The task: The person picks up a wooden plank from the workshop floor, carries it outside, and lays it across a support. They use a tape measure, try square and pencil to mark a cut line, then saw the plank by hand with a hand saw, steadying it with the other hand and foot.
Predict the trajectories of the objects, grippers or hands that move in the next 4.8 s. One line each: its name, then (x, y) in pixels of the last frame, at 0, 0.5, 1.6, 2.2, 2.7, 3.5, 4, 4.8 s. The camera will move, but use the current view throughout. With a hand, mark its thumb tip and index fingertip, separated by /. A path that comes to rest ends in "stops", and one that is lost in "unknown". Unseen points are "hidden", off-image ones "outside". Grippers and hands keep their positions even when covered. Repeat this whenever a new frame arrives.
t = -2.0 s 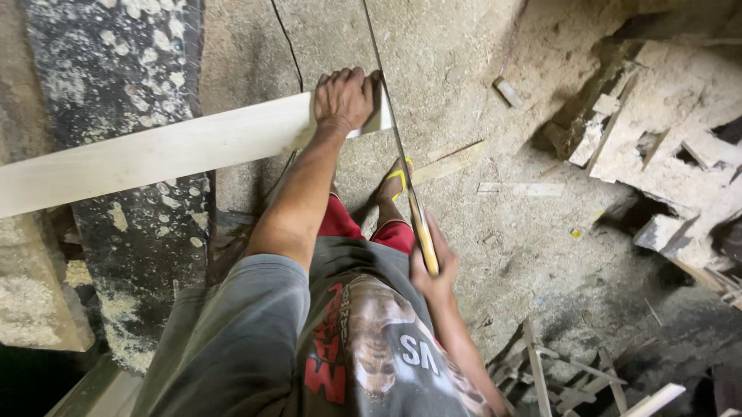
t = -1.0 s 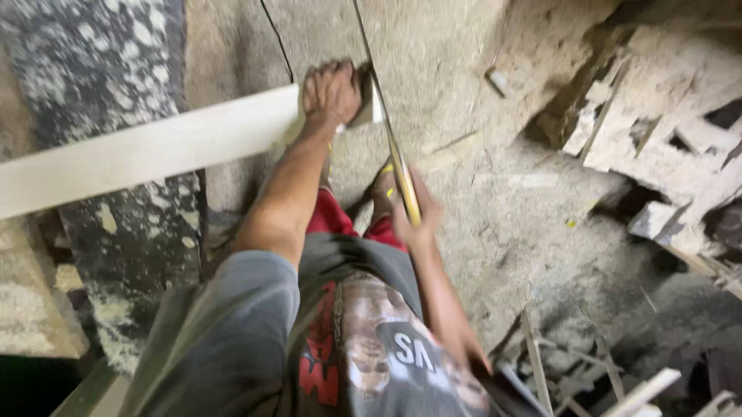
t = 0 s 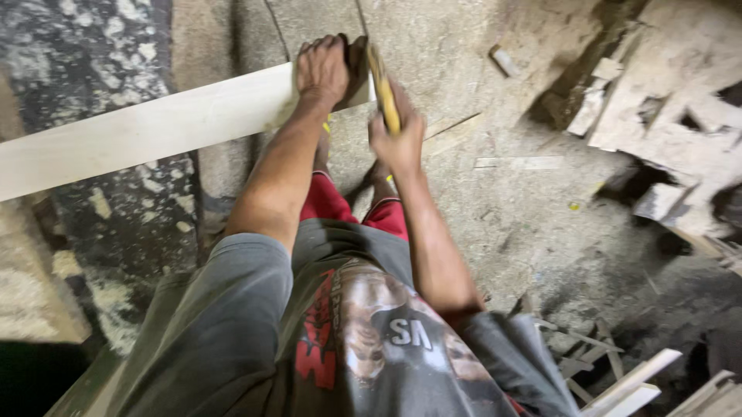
long pale wooden plank: (169, 125) (169, 125) (173, 127) (170, 127) (167, 126) (157, 132) (154, 131) (163, 129)
hand saw with yellow handle: (374, 64) (375, 65) (380, 86) (381, 88) (377, 74) (389, 129) (397, 152) (368, 48)
left hand: (343, 46)/(341, 48) (354, 47)/(342, 45) (353, 53)/(345, 48) (351, 59)/(340, 50) (352, 48)/(345, 48) (357, 52)/(346, 60) (359, 51)/(346, 60) (361, 62)/(341, 52)
right hand: (381, 127)/(391, 93) (385, 127)/(394, 94) (386, 151)/(398, 120) (384, 148)/(399, 116) (385, 144)/(397, 111) (406, 213)/(416, 177) (411, 240)/(422, 205) (374, 109)/(384, 81)

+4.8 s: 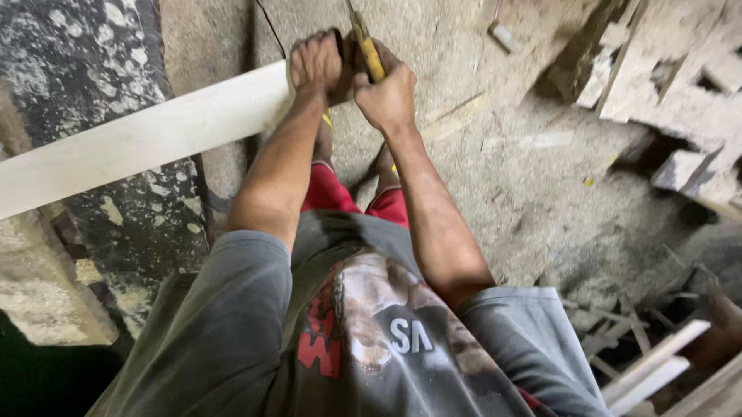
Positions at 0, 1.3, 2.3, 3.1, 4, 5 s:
long pale wooden plank: (165, 132) (144, 130) (173, 128) (159, 129) (149, 130) (168, 133)
hand saw with yellow handle: (359, 32) (390, 127) (377, 85) (382, 102) (389, 122) (371, 88)
left hand: (354, 49)/(333, 40) (354, 38)/(339, 45) stops
right hand: (370, 95)/(378, 66) (412, 213)/(421, 179) (390, 158)/(402, 125) (405, 192)/(415, 156) (406, 205)/(417, 171) (384, 147)/(393, 117)

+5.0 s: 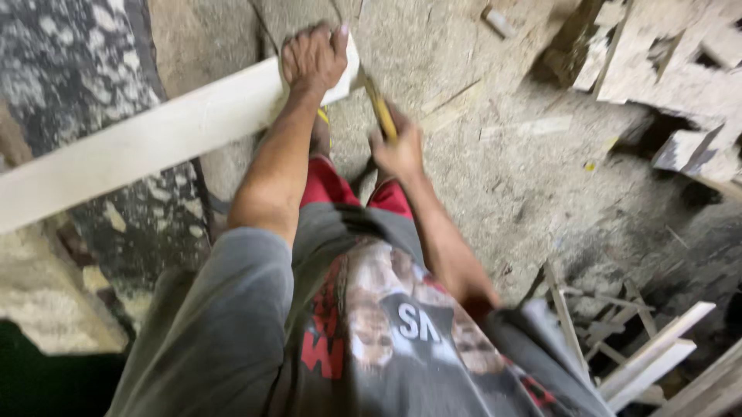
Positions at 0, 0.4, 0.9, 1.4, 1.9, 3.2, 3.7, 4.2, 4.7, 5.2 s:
long pale wooden plank: (162, 136) (155, 139) (56, 175) (171, 84) stops
hand saw with yellow handle: (364, 79) (420, 123) (421, 29) outside outside outside stops
left hand: (343, 27)/(328, 40) (361, 53)/(337, 26) (365, 65)/(363, 66) outside outside outside outside outside outside outside
right hand: (380, 139)/(388, 107) (427, 186)/(436, 159) (425, 125)/(442, 86) (629, 46)/outside outside outside outside outside outside outside

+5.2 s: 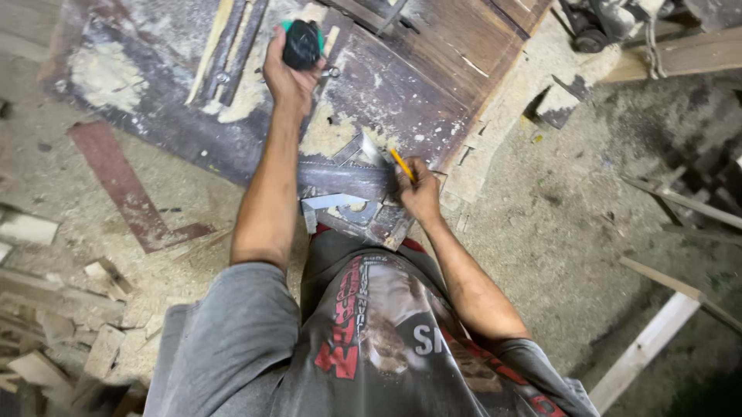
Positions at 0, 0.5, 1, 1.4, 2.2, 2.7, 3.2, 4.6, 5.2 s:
yellow pencil: (402, 164) (370, 195) (364, 334) (375, 416) outside outside outside (310, 395) (337, 411)
orange, green and black tape measure: (301, 44) (348, 212) (371, 331) (392, 404) outside outside outside (354, 404) (357, 398)
left hand: (285, 31)/(298, 25) (327, 204)/(350, 197) (372, 332)/(362, 317) (390, 405)/(389, 392) outside outside outside (339, 410)/(349, 400) (348, 389)/(345, 385)
right hand: (398, 169)/(401, 166) (359, 203)/(360, 194) (369, 320)/(370, 314) (377, 394)/(379, 389) outside outside outside (333, 370)/(299, 382) (341, 394)/(341, 386)

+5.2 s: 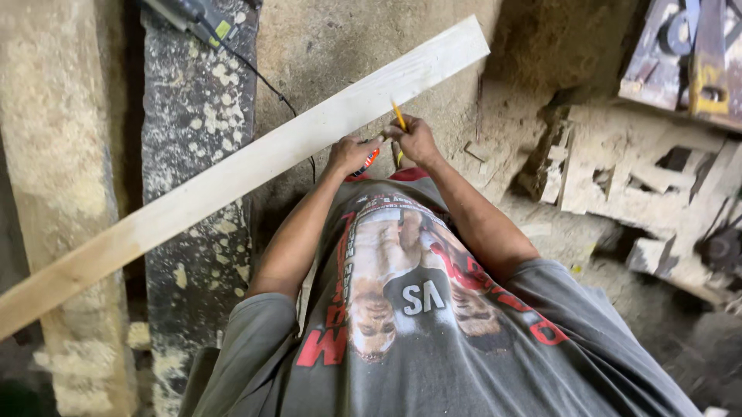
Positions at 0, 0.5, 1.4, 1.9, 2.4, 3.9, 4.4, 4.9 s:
long pale wooden plank: (238, 176) (238, 176) (238, 176) (238, 176) (238, 176) (245, 179) (266, 158) (289, 105)
yellow pencil: (399, 116) (505, 137) (571, 143) (611, 132) (637, 98) (293, 127) (315, 117) (363, 57)
orange, green and black tape measure: (365, 159) (375, 175) (563, 141) (611, 125) (637, 94) hidden hidden (655, 69)
left hand: (380, 141)/(359, 146) (393, 164)/(373, 172) (569, 133)/(555, 146) (610, 120)/(587, 120) (613, 84)/(589, 86) (298, 187)/(307, 183) (315, 152)/(321, 156) (308, 97)/(273, 95)
right hand: (388, 128)/(390, 128) (486, 134)/(480, 146) (543, 146)/(561, 136) (586, 126)/(598, 131) (607, 103)/(645, 104) (319, 154)/(273, 107) (344, 138)/(304, 98) (403, 82)/(368, 43)

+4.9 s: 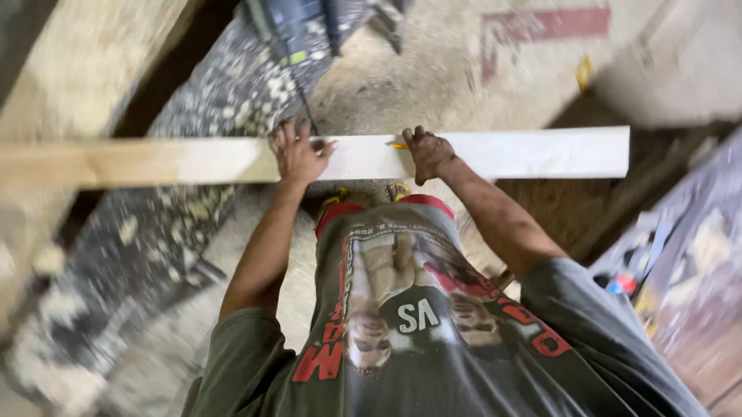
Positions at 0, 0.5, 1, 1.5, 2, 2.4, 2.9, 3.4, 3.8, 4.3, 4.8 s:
long pale wooden plank: (313, 159) (313, 216) (344, 324) (329, 379) (295, 395) outside outside outside outside outside outside
yellow pencil: (399, 145) (416, 216) (389, 309) (359, 367) (333, 405) outside outside outside outside outside outside
left hand: (335, 148)/(306, 127) (321, 205)/(295, 199) (382, 301)/(363, 279) (327, 341)/(308, 312) (305, 362)/(290, 321) (301, 394)/(299, 345) outside outside outside outside outside
right hand: (420, 184)/(409, 137) (418, 242)/(427, 204) (368, 331)/(398, 305) (333, 388)/(360, 374) outside/(327, 407) outside outside outside outside outside outside

